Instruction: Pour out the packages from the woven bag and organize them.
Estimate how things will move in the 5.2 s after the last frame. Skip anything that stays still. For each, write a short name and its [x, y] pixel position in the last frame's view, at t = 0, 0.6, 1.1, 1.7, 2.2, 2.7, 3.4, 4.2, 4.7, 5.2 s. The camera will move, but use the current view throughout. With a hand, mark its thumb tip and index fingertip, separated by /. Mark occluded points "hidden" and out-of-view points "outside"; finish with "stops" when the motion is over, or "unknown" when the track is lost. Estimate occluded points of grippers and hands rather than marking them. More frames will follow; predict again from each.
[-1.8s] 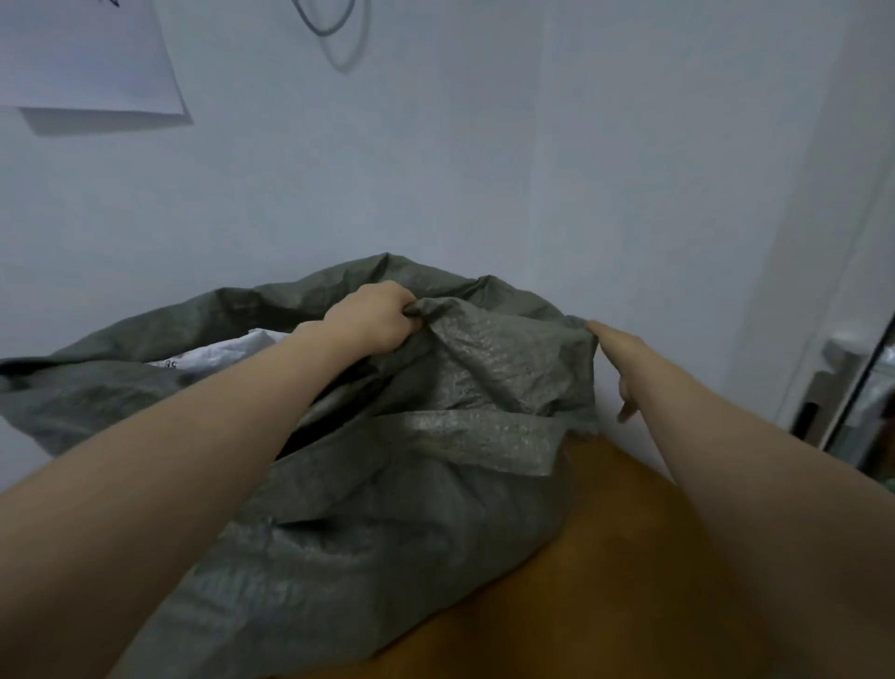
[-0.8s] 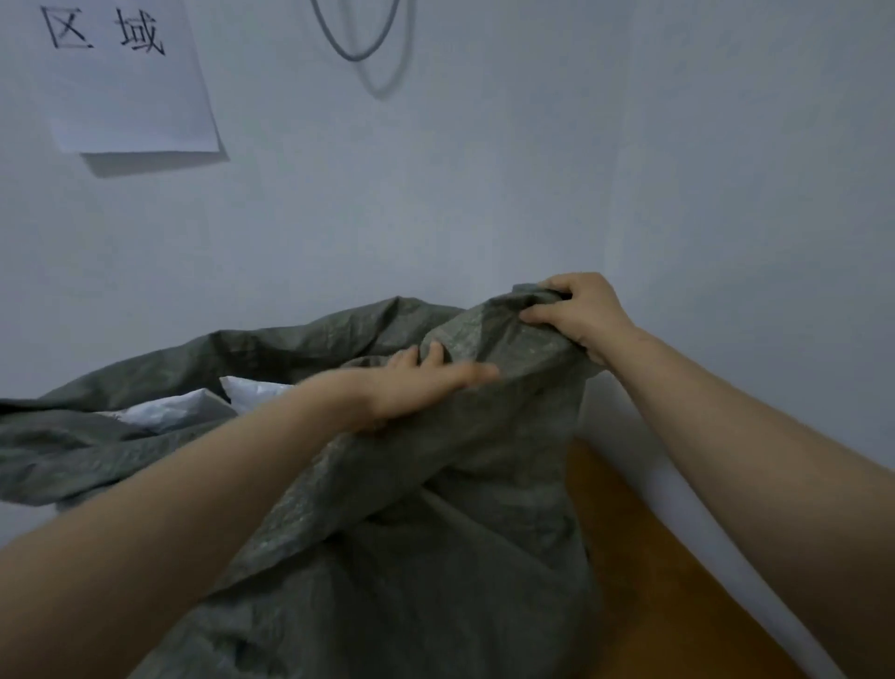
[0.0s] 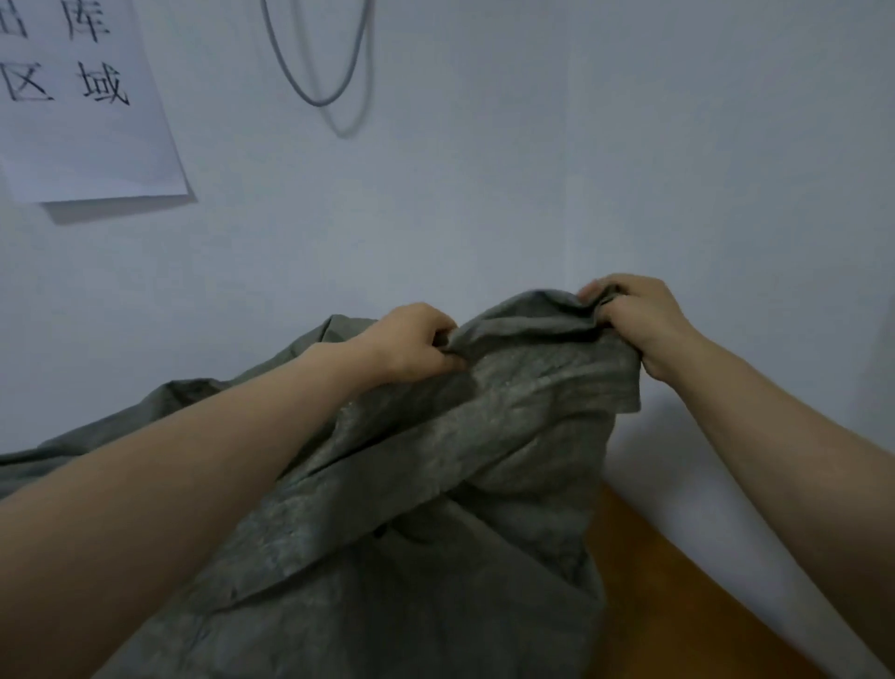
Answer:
gray-green woven bag: [399, 497] [350, 521] [361, 506] [376, 431] [366, 468] [354, 497] [329, 528] [338, 464] [349, 498] [322, 527]
left hand: [460, 358]/[451, 356] [413, 427]/[426, 339] [385, 409]/[399, 309] [339, 228]/[328, 231] [368, 326]/[354, 334] [372, 344]/[352, 348] [279, 442]/[302, 320] [289, 283]/[283, 282] [367, 359]/[334, 376] [335, 389]/[351, 359]
right hand: [596, 323]/[569, 299] [456, 392]/[451, 373] [472, 409]/[449, 395] [456, 226]/[457, 205] [433, 301]/[441, 246] [350, 403]/[361, 342] [395, 393]/[397, 373] [407, 286]/[413, 253] [378, 387]/[395, 280] [358, 388]/[357, 371]

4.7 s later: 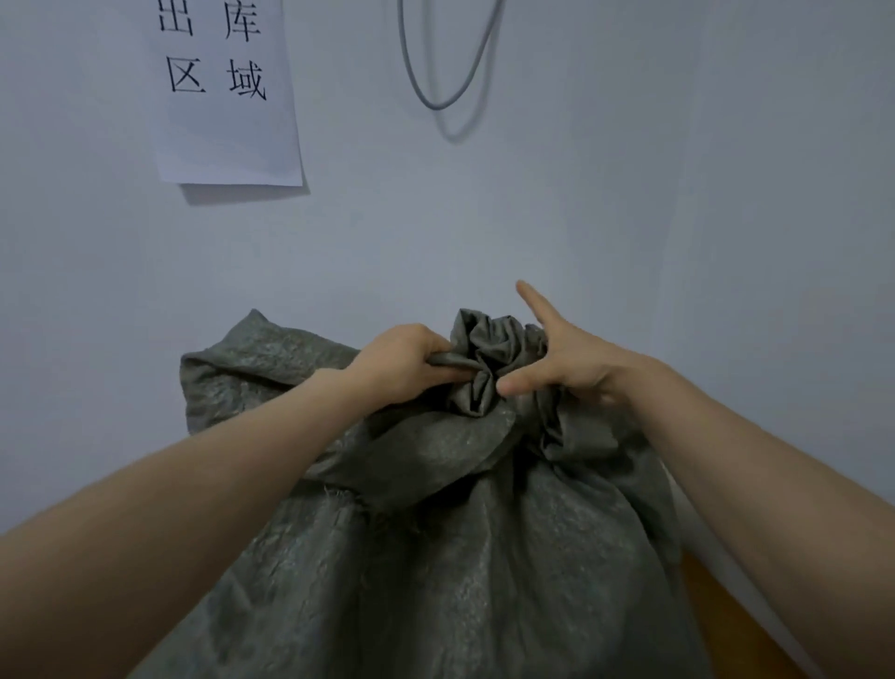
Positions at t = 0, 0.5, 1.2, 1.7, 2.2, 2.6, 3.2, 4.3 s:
gray-green woven bag: [441, 511] [411, 536] [405, 545] [403, 484] [415, 482] [415, 531] [378, 548] [383, 611]
left hand: [473, 369]/[435, 381] [447, 397]/[457, 367] [343, 407]/[388, 338] [351, 267]/[361, 254] [377, 303]/[376, 307] [436, 363]/[420, 368] [370, 412]/[322, 336] [215, 425]/[197, 442]
right hand: [488, 401]/[506, 290] [455, 396]/[457, 379] [479, 419]/[461, 375] [493, 323]/[486, 292] [499, 333]/[494, 303] [405, 423]/[453, 311] [414, 409]/[423, 376] [434, 404]/[442, 412]

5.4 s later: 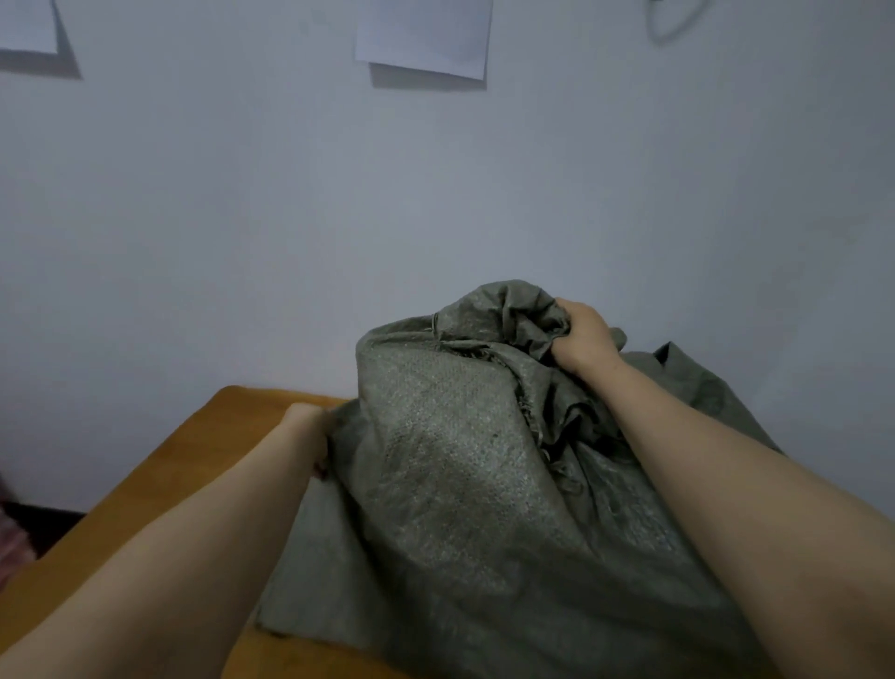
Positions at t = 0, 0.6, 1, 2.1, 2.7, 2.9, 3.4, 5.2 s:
gray-green woven bag: [503, 490] [499, 339] [514, 302] [659, 379] [665, 396] [657, 398] [685, 423] hidden
left hand: [345, 421]/[340, 437] [393, 144]/[392, 155] [509, 69]/[517, 103] [811, 249]/[807, 249] [793, 216]/[792, 201] [681, 200]/[636, 133] [740, 236]/[707, 217] unknown
right hand: [539, 329]/[539, 334] [601, 218]/[594, 200] [666, 229]/[678, 205] [883, 422]/outside [769, 361]/[759, 361] [767, 358]/[765, 365] [801, 286]/[836, 268] unknown

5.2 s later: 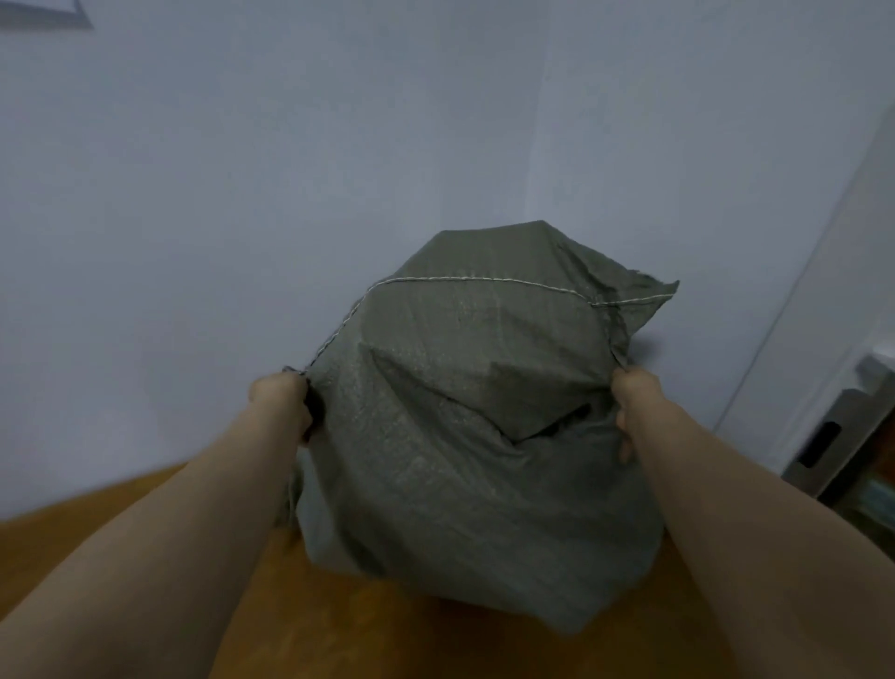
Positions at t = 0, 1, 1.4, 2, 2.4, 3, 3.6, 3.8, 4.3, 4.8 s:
gray-green woven bag: hidden [347, 456] [374, 466] [444, 438] [436, 440] [413, 454] [402, 419] [398, 371] [393, 299] [373, 282]

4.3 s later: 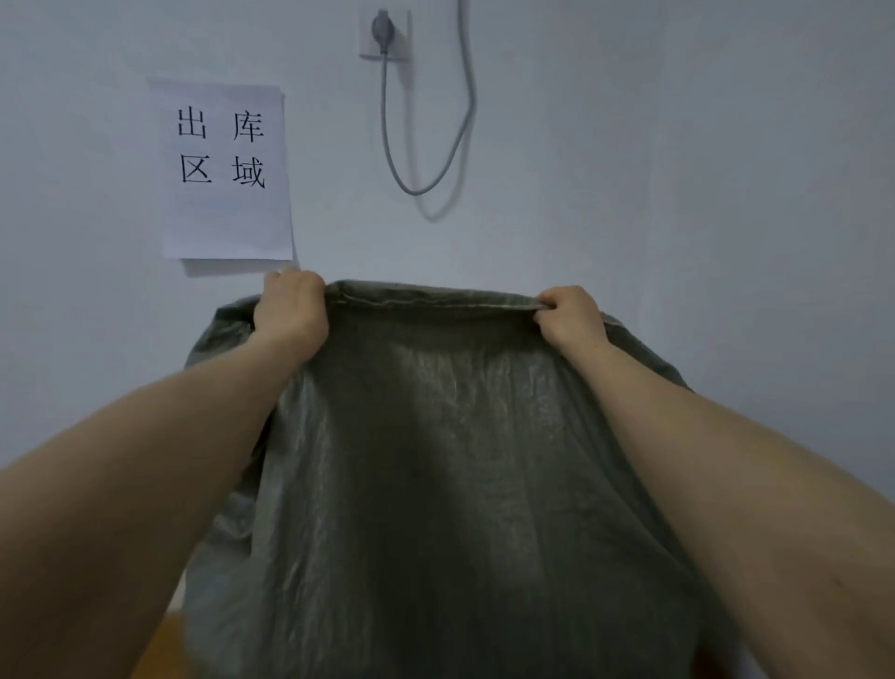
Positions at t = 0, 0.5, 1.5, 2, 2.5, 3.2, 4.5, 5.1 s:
gray-green woven bag: [447, 483] [430, 464] [450, 594] [422, 599] [415, 492] [417, 569] [447, 522] [431, 560]
left hand: [297, 297]/[306, 296] [297, 258]/[297, 259] [412, 435]/[427, 408] [375, 448]/[406, 448] [351, 313]/[371, 295] [412, 366]/[424, 344] [388, 301]/[405, 306] [442, 456]/[419, 344]
right hand: [543, 309]/[529, 316] [534, 289]/[520, 287] [538, 418]/[497, 378] [529, 487]/[533, 438] [465, 267]/[460, 267] [409, 392]/[439, 353] [431, 355]/[466, 319] [451, 392]/[452, 381]

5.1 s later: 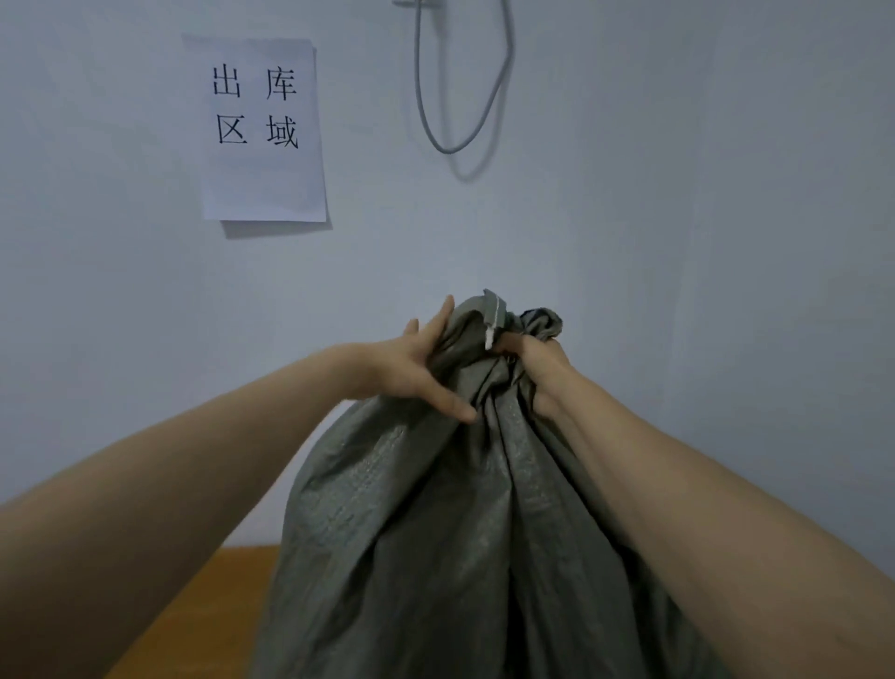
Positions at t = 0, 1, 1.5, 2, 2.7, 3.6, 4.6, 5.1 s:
gray-green woven bag: [461, 511] [493, 567] [493, 594] [480, 600] [469, 513] [481, 456] [485, 558] [490, 617]
left hand: [474, 412]/[451, 304] [472, 430]/[463, 412] [484, 512]/[483, 470] [459, 502]/[445, 474] [401, 339]/[377, 336] [405, 223]/[389, 217] [510, 475]/[497, 380] [492, 445]/[470, 438]
right hand: [483, 353]/[484, 342] [486, 450]/[461, 384] [475, 471]/[477, 417] [474, 515]/[455, 447] [502, 339]/[487, 296] [535, 261]/[528, 199] [541, 434]/[516, 429] [497, 510]/[487, 389]

